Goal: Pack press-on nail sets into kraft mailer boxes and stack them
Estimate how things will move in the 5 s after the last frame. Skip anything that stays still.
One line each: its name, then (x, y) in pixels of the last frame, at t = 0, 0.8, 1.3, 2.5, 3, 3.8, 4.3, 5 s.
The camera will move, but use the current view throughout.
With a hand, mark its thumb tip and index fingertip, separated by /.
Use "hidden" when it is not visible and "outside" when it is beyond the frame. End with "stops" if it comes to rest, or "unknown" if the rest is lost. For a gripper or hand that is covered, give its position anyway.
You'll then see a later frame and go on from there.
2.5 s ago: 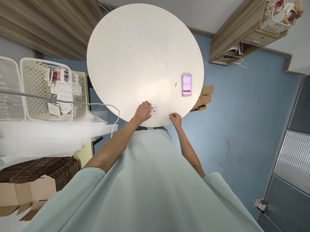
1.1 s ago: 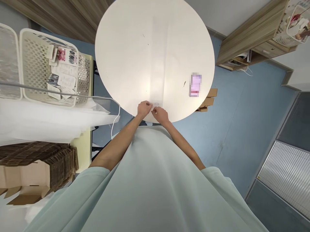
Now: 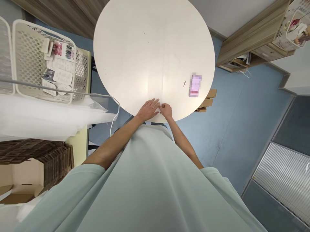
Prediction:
white foam wrap sheet: (156, 70) (157, 72) (157, 72) (154, 81) (153, 81) (154, 80) (157, 91) (157, 86)
left hand: (159, 112)/(161, 103) (154, 114)/(159, 107) (154, 102)/(150, 99) (152, 115)/(155, 104) (151, 107)/(147, 100) (153, 109)/(154, 98) (152, 115)/(153, 106) (152, 101)/(149, 97)
right hand: (159, 105)/(160, 107) (164, 111)/(159, 103) (161, 102)/(160, 101) (158, 112)/(155, 106) (157, 105)/(157, 103) (157, 106)/(153, 98) (157, 115)/(156, 108) (160, 100)/(162, 97)

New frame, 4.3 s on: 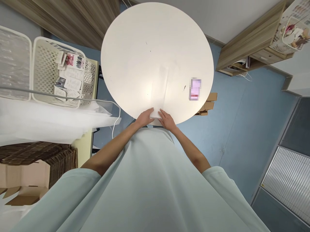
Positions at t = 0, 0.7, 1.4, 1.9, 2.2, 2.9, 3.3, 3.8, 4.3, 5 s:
white foam wrap sheet: (158, 95) (158, 91) (156, 101) (155, 98) (155, 97) (156, 106) (156, 108) (155, 103) (152, 106) (158, 102)
left hand: (154, 118)/(155, 109) (154, 105)/(151, 102) (154, 121)/(156, 111) (153, 110)/(151, 111) (152, 107)/(149, 107) (153, 119)/(156, 111) (154, 116)/(154, 112) (152, 108)/(150, 108) (145, 107)/(144, 105) (158, 105)/(158, 101)
right hand: (158, 118)/(157, 112) (162, 104)/(163, 101) (157, 119)/(157, 111) (158, 109)/(159, 107) (159, 106)/(161, 101) (158, 118)/(156, 110) (157, 115)/(157, 111) (158, 105)/(160, 100) (153, 114)/(154, 104) (163, 105)/(162, 107)

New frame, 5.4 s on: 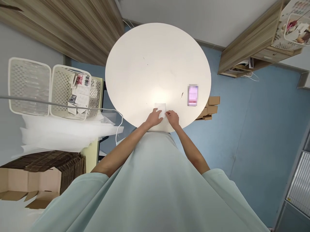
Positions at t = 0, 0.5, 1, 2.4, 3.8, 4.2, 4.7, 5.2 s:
white foam wrap sheet: (160, 110) (159, 110) (159, 110) (130, 118) (130, 115) stops
kraft mailer box: (31, 184) (31, 184) (31, 184) (31, 184) (23, 190) (26, 189) outside outside
left hand: (162, 118)/(161, 111) (163, 122)/(163, 114) (163, 124)/(162, 113) (111, 123)/(114, 115) (56, 176)/(61, 170) (55, 175)/(61, 167) outside (27, 143)/(21, 127)
right hand: (166, 113)/(165, 113) (177, 102)/(176, 102) (190, 94)/(190, 92) (129, 119)/(131, 114) (47, 179)/(49, 177) (71, 169)/(73, 167) (47, 181)/(46, 179) outside/(23, 121)

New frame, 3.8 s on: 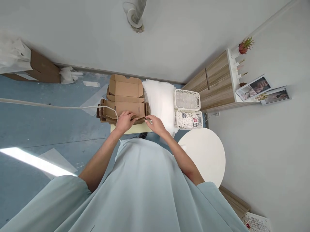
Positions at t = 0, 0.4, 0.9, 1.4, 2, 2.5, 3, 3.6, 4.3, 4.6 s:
kraft mailer box: (127, 100) (126, 100) (130, 93) (205, 123) (198, 165) (193, 167) stops
left hand: (137, 117)/(138, 116) (138, 116)/(140, 116) (142, 102)/(146, 99) (199, 139)/(206, 138) (187, 174)/(190, 179) (176, 172)/(182, 171) (178, 165)/(178, 166) (178, 162)/(185, 157) (183, 159)/(180, 156) (184, 165)/(183, 160)
right hand: (145, 120)/(143, 119) (144, 127)/(141, 125) (149, 125)/(147, 121) (217, 150)/(214, 145) (197, 186)/(198, 183) (196, 181)/(196, 178) (190, 171)/(195, 169) (179, 176)/(191, 170) stops

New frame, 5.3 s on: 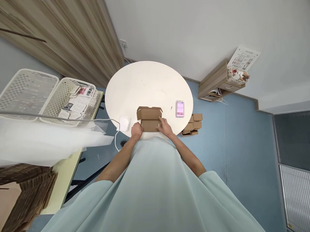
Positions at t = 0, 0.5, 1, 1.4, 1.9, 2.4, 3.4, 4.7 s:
white foam wrap sheet: (124, 124) (124, 124) (124, 124) (124, 124) (124, 124) (124, 124) (126, 122) (155, 120)
left hand: (140, 127)/(141, 126) (141, 127)/(141, 126) (140, 127)/(141, 126) (141, 127)/(141, 126) (141, 127)/(142, 126) (141, 124)/(142, 121) (127, 126)/(122, 121) (152, 121)/(150, 120)
right hand: (158, 128)/(159, 118) (163, 128)/(163, 128) (159, 124)/(159, 127) (158, 123)/(160, 126) (160, 127)/(160, 129) (162, 121)/(163, 123) (157, 124)/(157, 127) (158, 122)/(159, 121)

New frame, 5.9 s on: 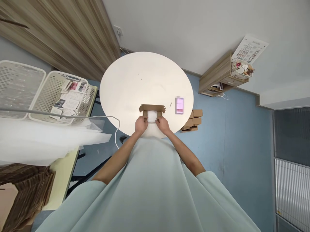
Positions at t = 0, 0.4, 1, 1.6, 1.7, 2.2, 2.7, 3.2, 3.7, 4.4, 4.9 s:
kraft mailer box: (152, 113) (152, 113) (153, 118) (153, 120) (153, 120) (153, 121) (154, 120) (153, 119) (155, 124) stops
left hand: (146, 122)/(148, 118) (142, 110)/(138, 99) (146, 123)/(145, 113) (144, 128)/(145, 123) (144, 129)/(146, 124) (144, 129)/(146, 126) (144, 127)/(146, 123) (145, 126)/(146, 122) stops
right hand: (157, 121)/(156, 121) (163, 108)/(167, 102) (163, 123)/(161, 115) (163, 128)/(162, 123) (163, 129)/(162, 125) (162, 129)/(161, 125) (163, 127)/(162, 123) (163, 126)/(162, 122) (165, 123)/(164, 124) stops

